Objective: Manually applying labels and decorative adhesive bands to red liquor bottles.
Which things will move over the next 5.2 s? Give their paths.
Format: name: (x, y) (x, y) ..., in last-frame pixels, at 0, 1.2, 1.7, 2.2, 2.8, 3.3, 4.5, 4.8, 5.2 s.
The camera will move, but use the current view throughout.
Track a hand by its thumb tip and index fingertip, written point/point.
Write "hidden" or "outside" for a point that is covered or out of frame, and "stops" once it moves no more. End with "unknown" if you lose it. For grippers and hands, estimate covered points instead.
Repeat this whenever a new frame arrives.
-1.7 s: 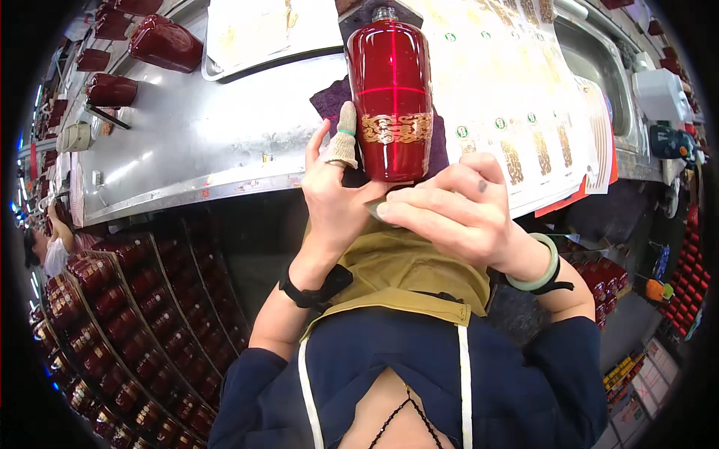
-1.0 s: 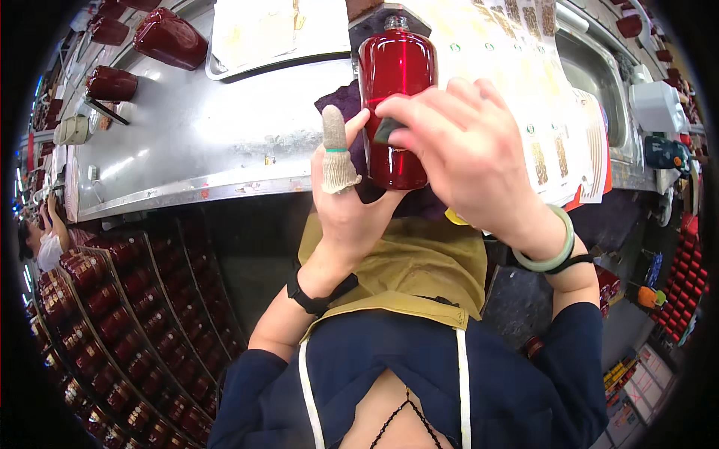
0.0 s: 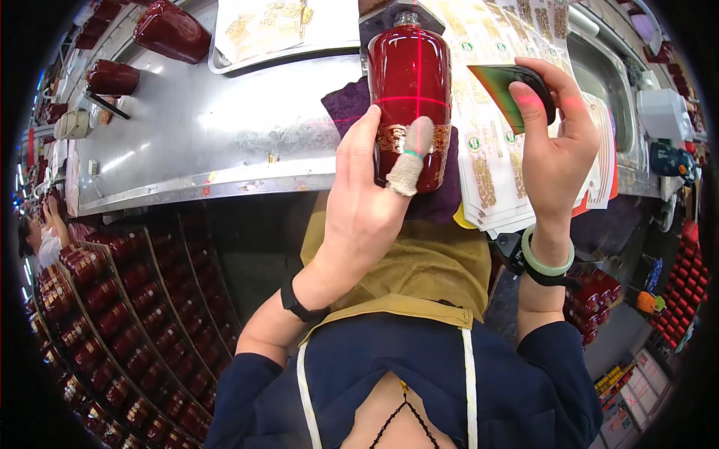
dark green squeegee card: (509, 92) (421, 211) (520, 58) (517, 107) (468, 192) (515, 125) (472, 64) stops
gold Chinese-character decal: hidden hidden hidden hidden (334, 32) (393, 70) (415, 91) stops
left hand: (401, 172)/(424, 129) (387, 159)/(358, 101) (313, 86)/(315, 58) (368, 20)/(356, 12) (321, 32)/(319, 19) (392, 138)/(384, 73) (424, 110)/(381, 60) stops
right hand: (516, 89)/(522, 68) (456, 202)/(440, 197) (521, 66)/(528, 46) (524, 115)/(527, 95) (421, 188)/(425, 166) (450, 125)/(484, 75) (417, 56)/(424, 45) stops

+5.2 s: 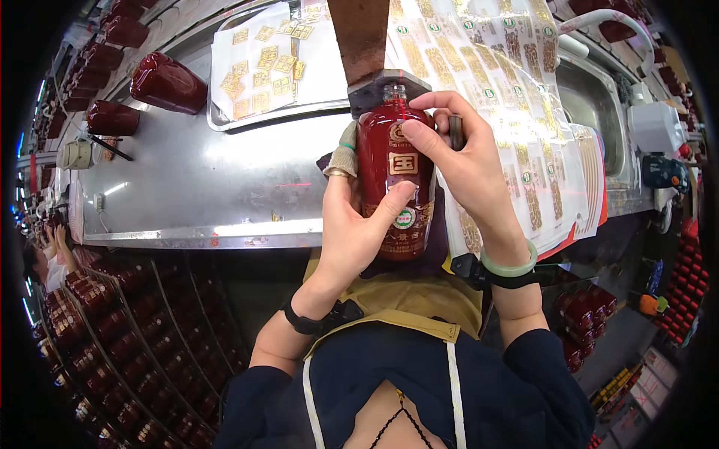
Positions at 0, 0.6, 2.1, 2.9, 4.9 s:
dark green squeegee card: (456, 132) (467, 143) (459, 144) (454, 93) (482, 131)
left hand: (409, 184)/(369, 130) (394, 171)/(361, 122) (403, 160)/(366, 113) (386, 162)/(361, 117) (400, 247)/(399, 147)
right hand: (402, 128)/(411, 112) (422, 130)/(427, 106) (448, 127)/(457, 94) (464, 80)/(441, 70) (481, 135)/(488, 115)

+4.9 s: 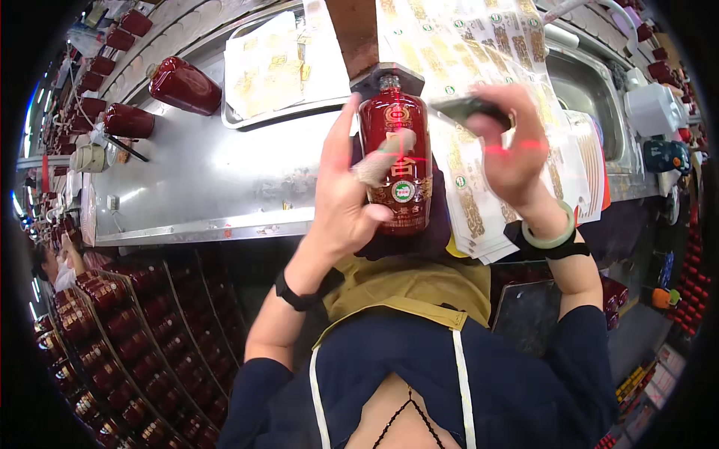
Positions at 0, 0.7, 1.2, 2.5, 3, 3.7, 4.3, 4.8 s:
dark green squeegee card: (470, 110) (441, 104) (448, 101) hidden (409, 116) (393, 93) (389, 70) (379, 134)
left hand: (399, 213)/(396, 129) (385, 101)/(378, 91) (394, 132)/(386, 93) (276, 207)/(300, 146) (293, 192)/(325, 146) (313, 191)/(337, 125) (381, 164)/(368, 117) (311, 219)/(333, 135)
right hand: (470, 115)/(473, 95) (402, 104)/(420, 93) (418, 92)/(425, 87) (404, 209)/(384, 215) (419, 120)/(411, 110) (401, 96)/(398, 79) (417, 89)/(414, 77) (404, 146)/(390, 146)

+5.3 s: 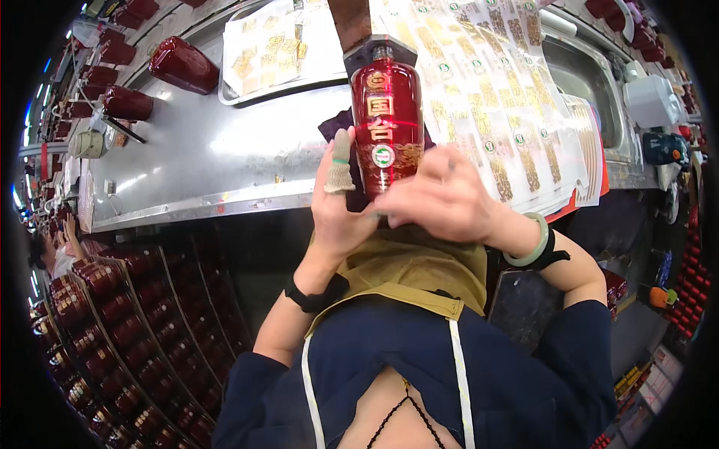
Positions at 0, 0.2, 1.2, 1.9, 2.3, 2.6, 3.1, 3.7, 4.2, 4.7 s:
red liquor bottle with gold patterned band: (388, 126) (389, 127) (411, 111) (417, 108) (393, 152) (383, 145) (374, 147) (371, 117) (387, 117) (352, 105)
dark green squeegee card: (379, 211) (387, 163) (432, 185) (460, 108) (390, 170) (375, 199) (387, 150) (369, 180) (386, 165) hidden
gold Chinese-character decal: (379, 107) (367, 107) (371, 91) (376, 89) hidden hidden hidden hidden hidden hidden
left hand: (388, 189)/(344, 131) (394, 190)/(341, 130) (408, 174)/(379, 126) (406, 174)/(391, 139) (390, 175)/(372, 127) (387, 187)/(356, 134) (383, 190)/(345, 130) (376, 191)/(336, 133) (392, 178)/(378, 146) (355, 173)/(335, 129)
right hand: (404, 184)/(395, 178) (415, 169)/(398, 166) (436, 173)/(431, 179) (455, 116)/(456, 99) (424, 172)/(404, 172) (406, 209)/(396, 205) (415, 167)/(396, 157) (399, 205)/(386, 202) (403, 148)/(408, 141) (362, 194)/(370, 194)

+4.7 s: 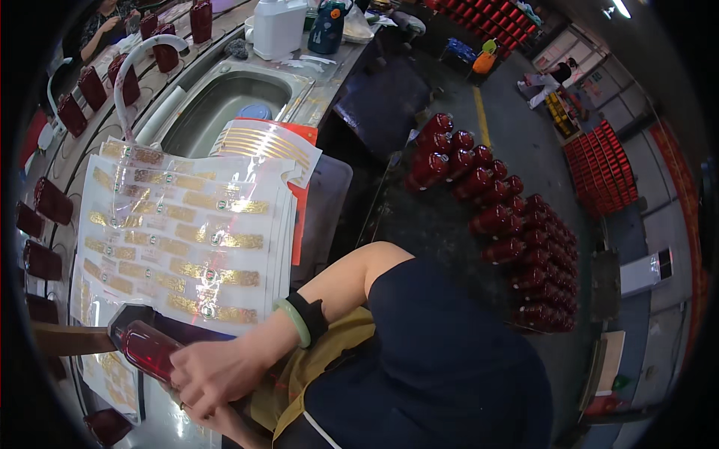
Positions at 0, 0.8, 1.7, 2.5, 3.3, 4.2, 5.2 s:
dark green squeegee card: hidden hidden hidden (205, 408) (175, 297) hidden hidden
left hand: (210, 379)/(175, 374) (202, 381)/(169, 380) (217, 376)/(166, 378) (215, 365)/(167, 381) (228, 387)/(158, 373) (215, 375)/(168, 378) (216, 373)/(171, 380)
right hand: (207, 401)/(205, 399) (197, 383)/(197, 378) (218, 377)/(207, 387) (217, 388)/(204, 401) (177, 296)/(165, 286) (253, 117)/(267, 116) (244, 106)/(251, 110)

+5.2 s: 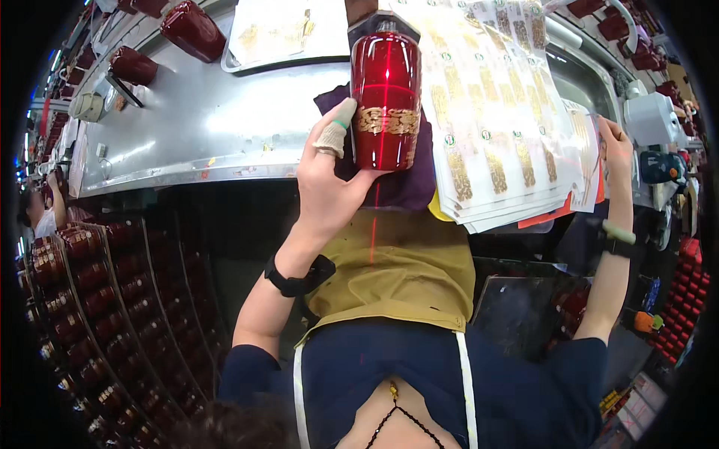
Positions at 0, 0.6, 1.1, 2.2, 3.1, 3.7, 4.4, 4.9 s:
dark green squeegee card: hidden (450, 184) (450, 177) (453, 179) (447, 179) (449, 181) (454, 185) (476, 183)
thin gold adhesive strip: (597, 140) (391, 176) (390, 166) (391, 167) (387, 168) (397, 168) (395, 168) (405, 170)
left hand: (377, 162)/(352, 105) (353, 166)/(344, 121) (372, 160)/(345, 119) (371, 161)/(347, 119) (365, 161)/(346, 119) (381, 180)/(381, 162) (372, 167)/(370, 156) (369, 169)/(368, 157)
right hand: (602, 121)/(599, 127) (409, 181)/(411, 181) (407, 167)/(414, 172) (410, 169)/(418, 173) (406, 169)/(417, 173) (407, 169)/(418, 173) (413, 172)/(422, 173) (434, 172)/(440, 175)

